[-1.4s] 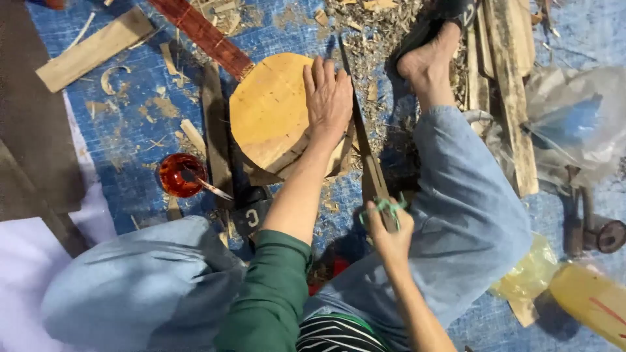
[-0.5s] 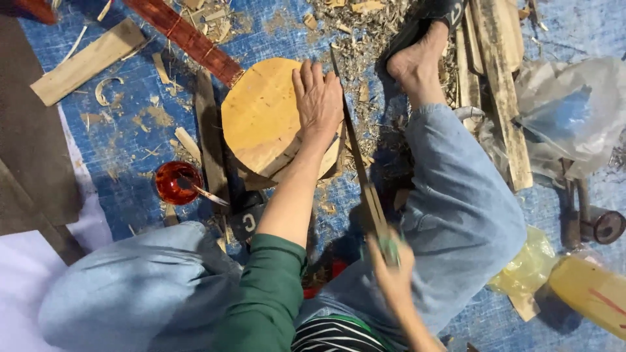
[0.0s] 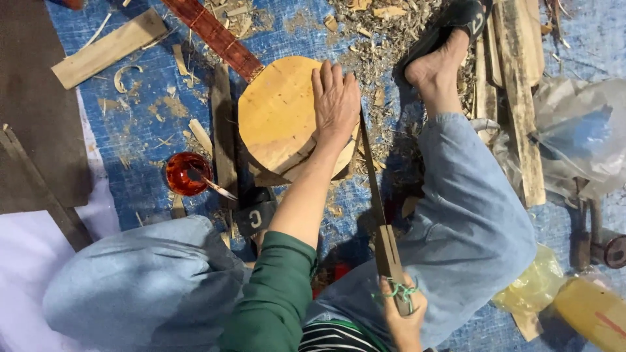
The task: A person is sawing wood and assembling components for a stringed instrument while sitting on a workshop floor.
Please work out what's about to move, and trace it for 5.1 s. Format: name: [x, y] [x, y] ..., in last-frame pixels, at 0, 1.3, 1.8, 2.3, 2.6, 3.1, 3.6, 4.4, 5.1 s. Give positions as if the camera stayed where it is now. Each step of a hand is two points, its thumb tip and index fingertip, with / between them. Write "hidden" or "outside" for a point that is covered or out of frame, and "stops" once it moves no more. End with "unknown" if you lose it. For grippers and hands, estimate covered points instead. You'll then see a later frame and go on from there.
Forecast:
round yellow stringed instrument with red neck: [292, 114] [305, 124] [304, 121] [304, 120] [303, 118] [304, 118] [302, 117] [299, 117] [296, 108]
left hand: [354, 84]/[346, 83] [268, 133]/[276, 128] [304, 163]/[313, 157] [309, 164]/[317, 156] [307, 167]/[320, 154] [308, 165]/[318, 154] [304, 166]/[321, 149] [311, 153]/[324, 135] [364, 69]/[354, 68]

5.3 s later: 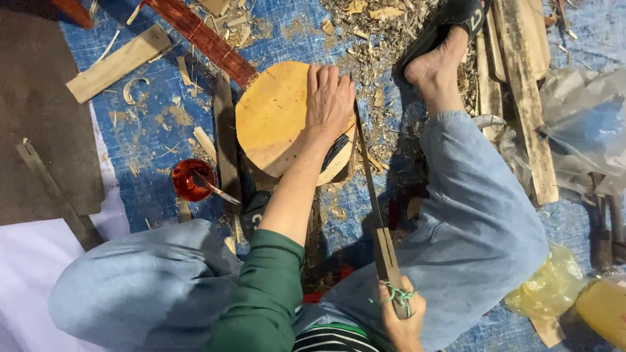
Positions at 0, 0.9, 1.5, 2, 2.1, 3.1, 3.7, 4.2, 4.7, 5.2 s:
hand saw with wooden handle and green string: [375, 205] [374, 204] [375, 207] [375, 211] [375, 207] [372, 168] [382, 206] [380, 194] [371, 157] [370, 164]
left hand: [351, 80]/[343, 82] [357, 83]/[346, 86] [362, 82]/[350, 87] [361, 85]/[351, 91] [361, 87]/[352, 91] [359, 86]/[349, 92] stops
right hand: [381, 289]/[380, 287] [376, 286]/[379, 288] [375, 283]/[378, 286] [379, 291]/[381, 289] [378, 289]/[380, 288] [374, 232]/[380, 243] [391, 298]/[395, 290] [387, 276]/[390, 270] [376, 221]/[377, 235] [376, 233]/[379, 242]

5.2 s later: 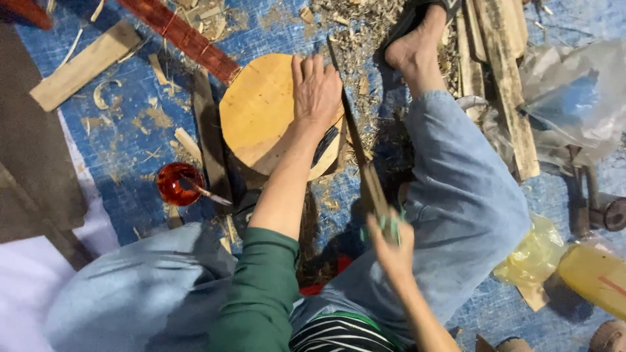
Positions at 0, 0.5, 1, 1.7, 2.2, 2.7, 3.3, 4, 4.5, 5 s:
hand saw with wooden handle and green string: [359, 152] [369, 192] [376, 198] [365, 185] [376, 205] [352, 147] [353, 144] [353, 143] [355, 141] [360, 140]
left hand: [335, 72]/[328, 77] [332, 71]/[326, 74] [333, 75]/[326, 77] [330, 76]/[323, 81] [331, 76]/[324, 78] [331, 77]/[323, 79] [333, 74]/[325, 77] [332, 65]/[325, 68] [339, 59]/[322, 58] [340, 73]/[333, 58]
right hand: [370, 220]/[373, 228] [384, 281]/[389, 273] [395, 282]/[398, 285] [377, 262]/[380, 256] [393, 292]/[396, 281] [361, 210]/[364, 219] [357, 208]/[362, 219] [358, 203]/[358, 208] [355, 201]/[356, 205] [358, 207]/[356, 207]

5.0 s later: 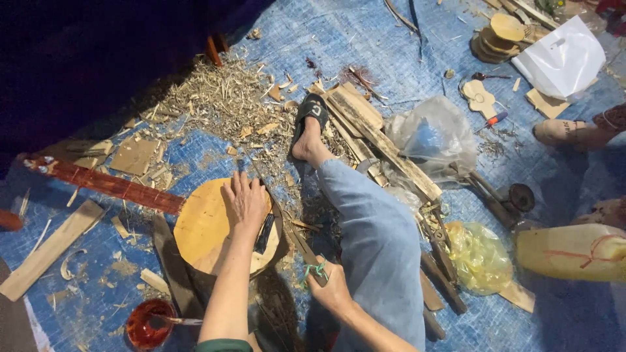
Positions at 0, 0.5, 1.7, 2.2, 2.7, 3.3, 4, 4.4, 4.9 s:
hand saw with wooden handle and green string: [288, 221] [284, 221] [299, 247] [294, 230] [283, 225] [311, 261] [278, 219] [281, 223] [281, 228]
left hand: [264, 187]/[256, 180] [260, 179]/[256, 188] [262, 184]/[257, 187] [263, 181]/[260, 185] [257, 183]/[254, 188] [258, 184]/[255, 187] [254, 184]/[252, 187] [256, 187]/[255, 193] [254, 185]/[250, 190]
right hand: [309, 274]/[308, 275] [310, 280]/[307, 278] [328, 312]/[332, 315] [319, 287]/[320, 285] [307, 274]/[313, 282] [324, 302]/[328, 299] [300, 267]/[302, 268] [306, 272]/[308, 274] [307, 282]/[310, 280]

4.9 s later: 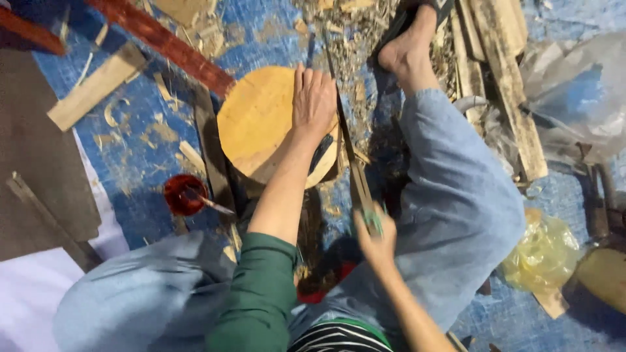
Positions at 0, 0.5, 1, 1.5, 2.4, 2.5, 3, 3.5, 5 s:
hand saw with wooden handle and green string: [349, 149] [369, 194] [363, 178] [359, 153] [373, 219] [376, 221] [356, 155] [365, 86] [365, 86]
round yellow stringed instrument with red neck: [272, 123] [286, 131] [283, 128] [280, 125] [277, 125] [277, 126] [274, 124] [282, 129] [311, 145]
left hand: [333, 80]/[327, 84] [349, 85]/[341, 87] [346, 81]/[338, 90] [344, 80]/[339, 84] [337, 79]/[331, 82] [336, 81]/[329, 85] [332, 78]/[328, 79] [278, 103]/[266, 92] [268, 165]/[260, 155]
right hand: [357, 216]/[360, 215] [409, 112]/[404, 110] outside outside [423, 322]/[402, 291] [397, 306]/[400, 308] [347, 240]/[356, 213] [358, 217]/[363, 202] [368, 132]/[358, 147]

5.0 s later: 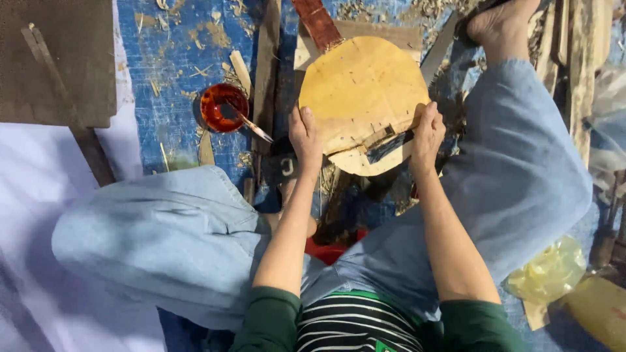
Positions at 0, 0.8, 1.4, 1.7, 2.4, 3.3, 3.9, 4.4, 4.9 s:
round yellow stringed instrument with red neck: [362, 102] [360, 104] [387, 85] [398, 79] [384, 89] [384, 91] [386, 92] [384, 87] [378, 77]
left hand: [308, 112]/[299, 100] [327, 104]/[311, 101] [324, 132]/[287, 92] [337, 133]/[279, 68] [310, 115]/[282, 89] [314, 118]/[275, 84] [318, 118]/[280, 81] [319, 123]/[272, 70] [335, 86]/[300, 57]
right hand: [433, 101]/[410, 117] [428, 97]/[413, 104] [500, 108]/[494, 69] [507, 97]/[506, 66] [493, 93]/[493, 62] [490, 95]/[486, 68] [490, 94]/[482, 69] [489, 92]/[483, 64] [446, 71]/[445, 53]

